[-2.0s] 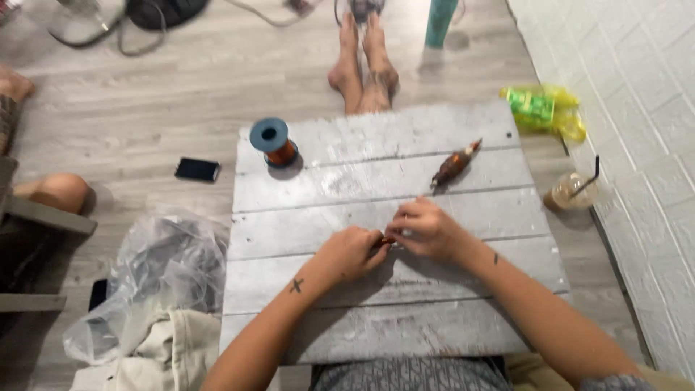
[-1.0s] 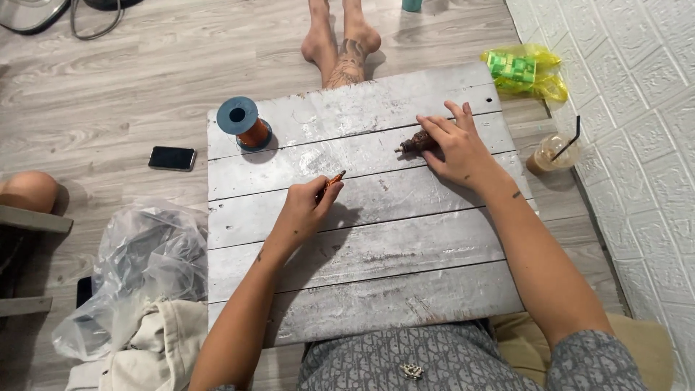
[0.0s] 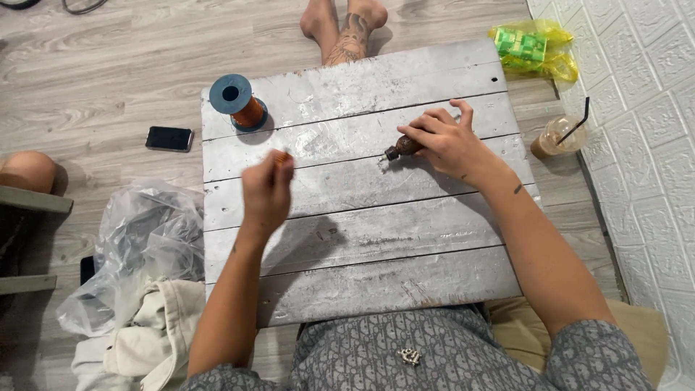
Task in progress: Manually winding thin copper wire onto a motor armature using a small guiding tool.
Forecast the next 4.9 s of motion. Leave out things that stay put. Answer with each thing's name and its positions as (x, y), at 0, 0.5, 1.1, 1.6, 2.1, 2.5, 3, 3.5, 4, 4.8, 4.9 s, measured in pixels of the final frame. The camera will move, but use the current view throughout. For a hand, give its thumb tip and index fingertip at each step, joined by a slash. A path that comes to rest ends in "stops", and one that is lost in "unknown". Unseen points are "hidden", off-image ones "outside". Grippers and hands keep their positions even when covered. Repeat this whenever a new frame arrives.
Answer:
motor armature with copper windings: (415, 142) (405, 148) (419, 127) (411, 142) (412, 140) (418, 143) (438, 109) (455, 103) (449, 120) (459, 97) (454, 100)
slim copper-wire-wrapped guiding tool: (280, 161) (246, 153) (242, 135) (275, 168) (234, 160) (190, 155) (207, 152) (209, 156) (181, 150) (167, 151) (166, 152)
left hand: (293, 160)/(294, 173) (239, 131)/(258, 156) (241, 129)/(257, 156) (287, 163)/(284, 175) (237, 162)/(252, 174) (153, 132)/(181, 147) (175, 123)/(202, 146) (176, 139)/(209, 157) (145, 125)/(179, 148) (132, 126)/(166, 145) (133, 126)/(166, 144)
right hand: (413, 153)/(403, 128) (403, 161)/(390, 135) (417, 134)/(410, 118) (399, 154)/(406, 120) (413, 153)/(408, 125) (419, 156)/(409, 131) (424, 129)/(435, 95) (436, 113)/(456, 86) (459, 130)/(441, 112) (444, 110)/(461, 83) (439, 113)/(455, 87)

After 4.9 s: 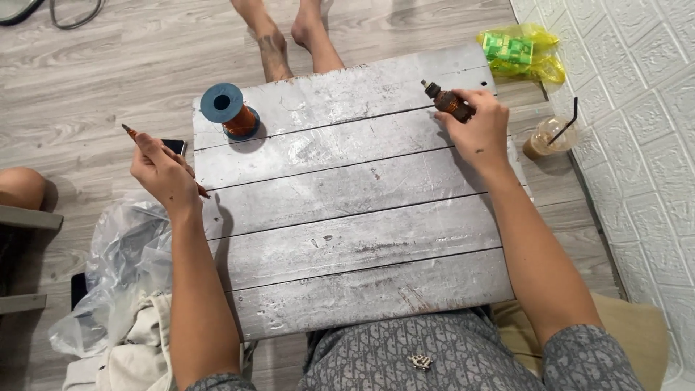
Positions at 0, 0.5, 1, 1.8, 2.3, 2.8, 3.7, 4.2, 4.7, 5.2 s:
slim copper-wire-wrapped guiding tool: (166, 161) (135, 143) (132, 155) (308, 169) (329, 181) (351, 196) (355, 190) (346, 192) (337, 190) (358, 210)
left hand: (133, 135)/(165, 153) (130, 131)/(157, 158) (118, 134)/(146, 169) (321, 173)/(304, 182) (338, 185)/(321, 189) (359, 201)/(349, 196) (354, 197)/(349, 192) (360, 192)/(353, 187) (351, 188)/(348, 183) (364, 210)/(357, 198)
right hand: (437, 117)/(452, 91) (435, 120)/(445, 97) (444, 112)/(459, 89) (415, 152)/(399, 106) (389, 177)/(369, 166) (361, 217)/(346, 195) (368, 201)/(369, 198) (377, 192)/(378, 188) (370, 196)/(369, 191) (376, 182)/(373, 178)

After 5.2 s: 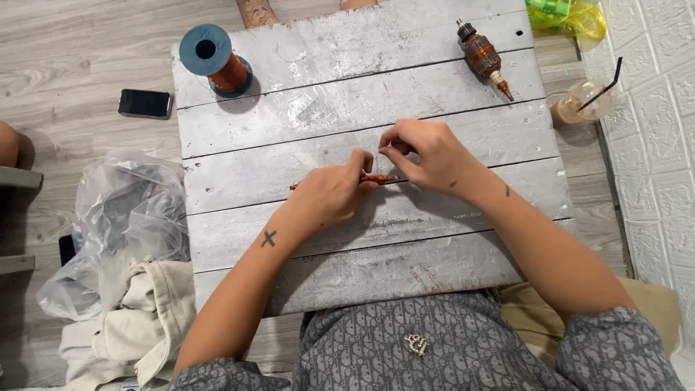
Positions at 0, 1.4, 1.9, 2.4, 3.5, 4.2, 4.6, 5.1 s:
slim copper-wire-wrapped guiding tool: (363, 179) (360, 202) (338, 153) (326, 133) (341, 148) (343, 169) (340, 162) (364, 180)
left hand: (369, 180)/(362, 167) (377, 207)/(363, 189) (347, 156)/(345, 150) (329, 133)/(338, 149) (354, 156)/(356, 155) (352, 180)/(353, 180) (355, 163)/(343, 187) (373, 187)/(358, 199)
right hand: (384, 150)/(382, 145) (385, 162)/(390, 162) (373, 176)/(379, 173) (382, 145)/(385, 142) (378, 172)/(379, 173) (365, 176)/(366, 178) (365, 173)/(364, 174) (379, 154)/(383, 170)

